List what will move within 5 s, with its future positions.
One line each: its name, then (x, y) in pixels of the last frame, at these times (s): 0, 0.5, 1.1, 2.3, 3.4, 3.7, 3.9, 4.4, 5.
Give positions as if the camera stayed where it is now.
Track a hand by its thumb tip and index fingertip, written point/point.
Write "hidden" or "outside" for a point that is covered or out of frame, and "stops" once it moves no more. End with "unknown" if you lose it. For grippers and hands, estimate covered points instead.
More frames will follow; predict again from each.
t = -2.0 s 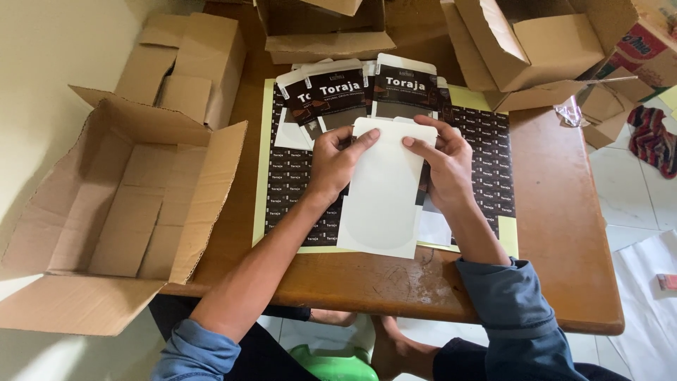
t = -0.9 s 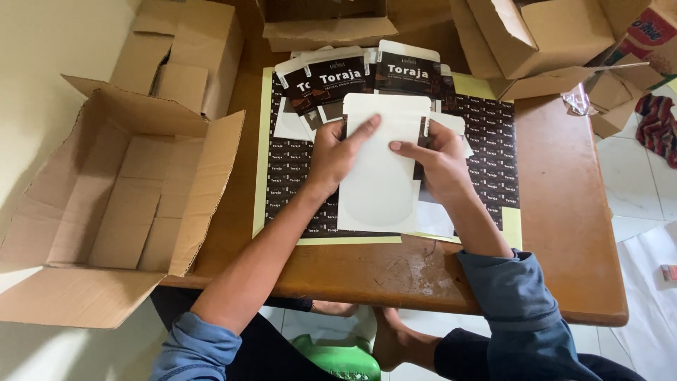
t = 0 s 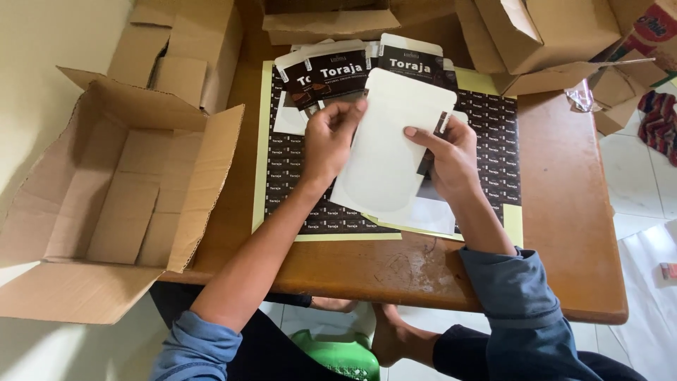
white pouch with dark Toraja label: (392, 146) (402, 137) (404, 131) (394, 66) (402, 64) (406, 72) (406, 77) (399, 84) (399, 93)
left hand: (362, 103)/(362, 113) (369, 111)/(371, 125) (371, 113)/(370, 140) (389, 130)/(375, 129) (391, 127)/(377, 128) (389, 120)/(382, 138) (374, 116)/(376, 134) (385, 123)/(380, 129) (383, 128)/(377, 130)
right hand: (400, 129)/(414, 120) (407, 121)/(423, 112) (413, 119)/(426, 107) (392, 130)/(403, 117) (401, 124)/(407, 117) (407, 119)/(413, 115) (427, 114)/(418, 117) (419, 124)/(417, 123) (406, 126)/(411, 120)

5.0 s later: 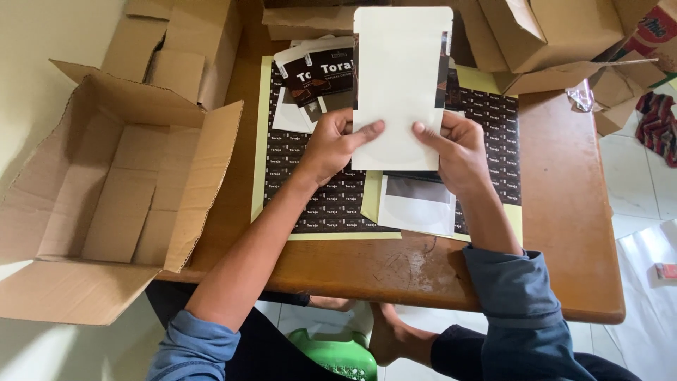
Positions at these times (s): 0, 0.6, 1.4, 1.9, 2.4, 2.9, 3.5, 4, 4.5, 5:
white pouch with dark Toraja label: (400, 90) (402, 97) (402, 112) (401, 106) (403, 112) (400, 121) (400, 128) (401, 137) (396, 137) (395, 152)
left hand: (384, 125)/(377, 127) (379, 119)/(377, 124) (382, 115)/(384, 131) (385, 120)/(385, 123) (390, 130)/(386, 120) (391, 129)/(385, 128) (399, 127)/(382, 137) (403, 146)/(387, 135) (385, 132)/(372, 137) (385, 120)/(380, 132)
right hand: (407, 124)/(412, 118) (417, 117)/(417, 118) (419, 114)/(414, 116) (403, 135)/(411, 113) (406, 121)/(410, 120) (402, 125)/(413, 124) (400, 124)/(415, 123) (392, 134)/(412, 124) (407, 121)/(415, 122) (416, 110)/(413, 121)

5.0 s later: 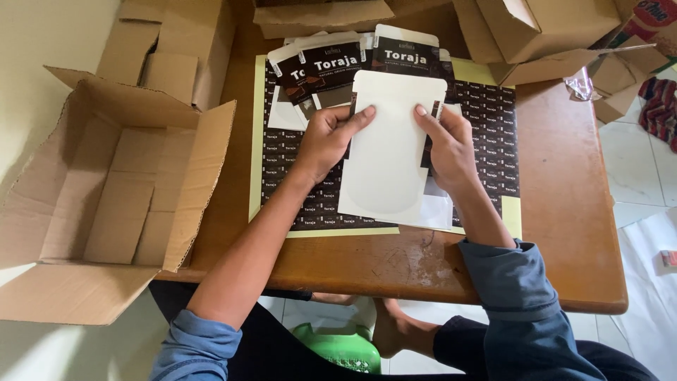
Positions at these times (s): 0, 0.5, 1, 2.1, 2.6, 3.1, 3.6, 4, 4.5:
white pouch with dark Toraja label: (389, 147) (392, 160) (378, 166) (369, 156) (362, 148) (368, 163) (375, 180) (411, 140) (404, 143)
left hand: (378, 115)/(374, 127) (380, 116)/(371, 127) (373, 109)/(366, 112) (361, 102)/(352, 104) (352, 91)/(343, 96) (340, 87)/(331, 127) (373, 108)/(375, 115) (387, 143)/(383, 124) (386, 135)/(393, 122)
right hand: (409, 104)/(407, 115) (403, 110)/(404, 122) (408, 113)/(405, 114) (406, 118)/(406, 118) (404, 120)/(403, 121) (403, 122)/(403, 120) (404, 113)/(401, 123) (480, 84)/(462, 102) (403, 131)/(398, 105)

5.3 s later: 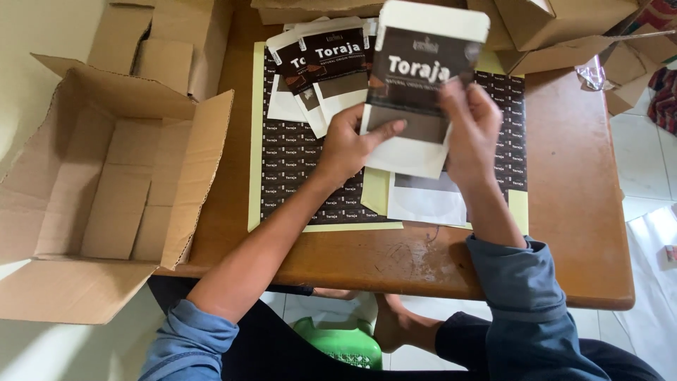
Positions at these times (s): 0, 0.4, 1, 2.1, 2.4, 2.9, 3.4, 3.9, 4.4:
white pouch with dark Toraja label: (419, 91) (407, 81) (404, 69) (400, 54) (404, 55) (400, 54) (401, 51) (400, 56) (395, 63)
left hand: (404, 127)/(396, 115) (396, 106)/(388, 107) (402, 113)/(390, 113) (369, 93)/(383, 110) (399, 124)/(390, 113) (390, 122)/(386, 111) (377, 113)/(375, 103) (385, 123)/(381, 105) (395, 134)/(386, 115)
right hand: (443, 79)/(436, 94) (393, 101)/(400, 104) (425, 90)/(417, 97) (420, 97)/(412, 99) (393, 117)/(403, 105) (401, 119)/(407, 106) (406, 122)/(406, 110) (397, 125)/(403, 110) (393, 123)/(402, 106)

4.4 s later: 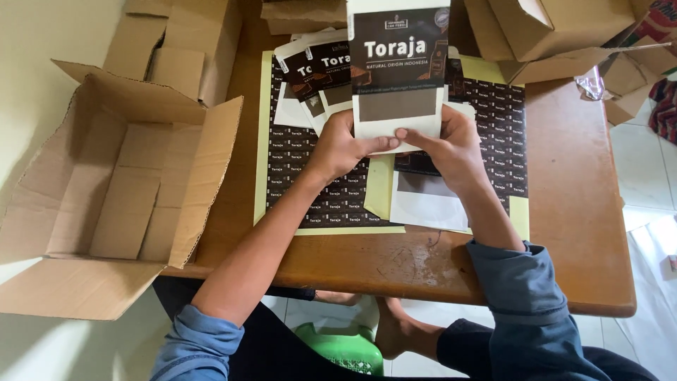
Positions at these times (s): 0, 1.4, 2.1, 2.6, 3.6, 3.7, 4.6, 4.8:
white pouch with dark Toraja label: (397, 71) (389, 91) (400, 81) (397, 106) (395, 157) (395, 163) (394, 173) (393, 173)
left hand: (397, 139)/(388, 120) (399, 115)/(389, 112) (373, 97)/(375, 114) (391, 112)/(383, 104) (396, 120)/(390, 126) (401, 122)/(394, 129) (401, 115)/(396, 126) (399, 114)/(394, 125)
right hand: (395, 128)/(403, 112) (384, 133)/(392, 125) (410, 112)/(403, 113) (407, 118)/(410, 112) (407, 111)/(411, 121) (408, 107)/(412, 120) (398, 119)/(406, 124) (397, 119)/(406, 127)

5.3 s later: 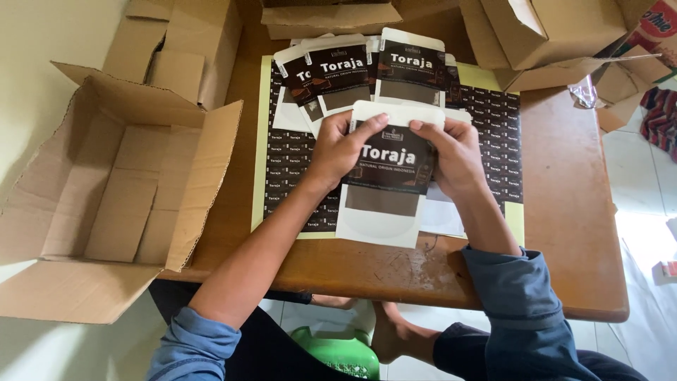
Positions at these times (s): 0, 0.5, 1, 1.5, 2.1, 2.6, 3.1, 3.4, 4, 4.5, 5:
white pouch with dark Toraja label: (388, 173) (384, 170) (389, 176) (390, 178) (392, 181) (392, 176) (388, 174) (385, 169) (372, 159) (355, 135) (361, 121)
left hand: (393, 117)/(388, 133) (368, 103)/(367, 136) (364, 99)/(367, 145) (376, 104)/(366, 153) (398, 117)/(391, 137) (398, 123)/(393, 132) (393, 119)/(385, 131) (382, 109)/(378, 129) (347, 82)/(354, 107) (294, 77)/(306, 77) (312, 130)/(325, 107)
right hand: (403, 120)/(408, 129) (415, 109)/(407, 124) (415, 107)/(408, 130) (399, 115)/(400, 135) (390, 126)/(397, 131) (397, 123)/(404, 131) (402, 121)/(409, 132) (407, 117)/(411, 128) (426, 110)/(407, 122) (391, 177)/(378, 161) (400, 166)/(385, 140)

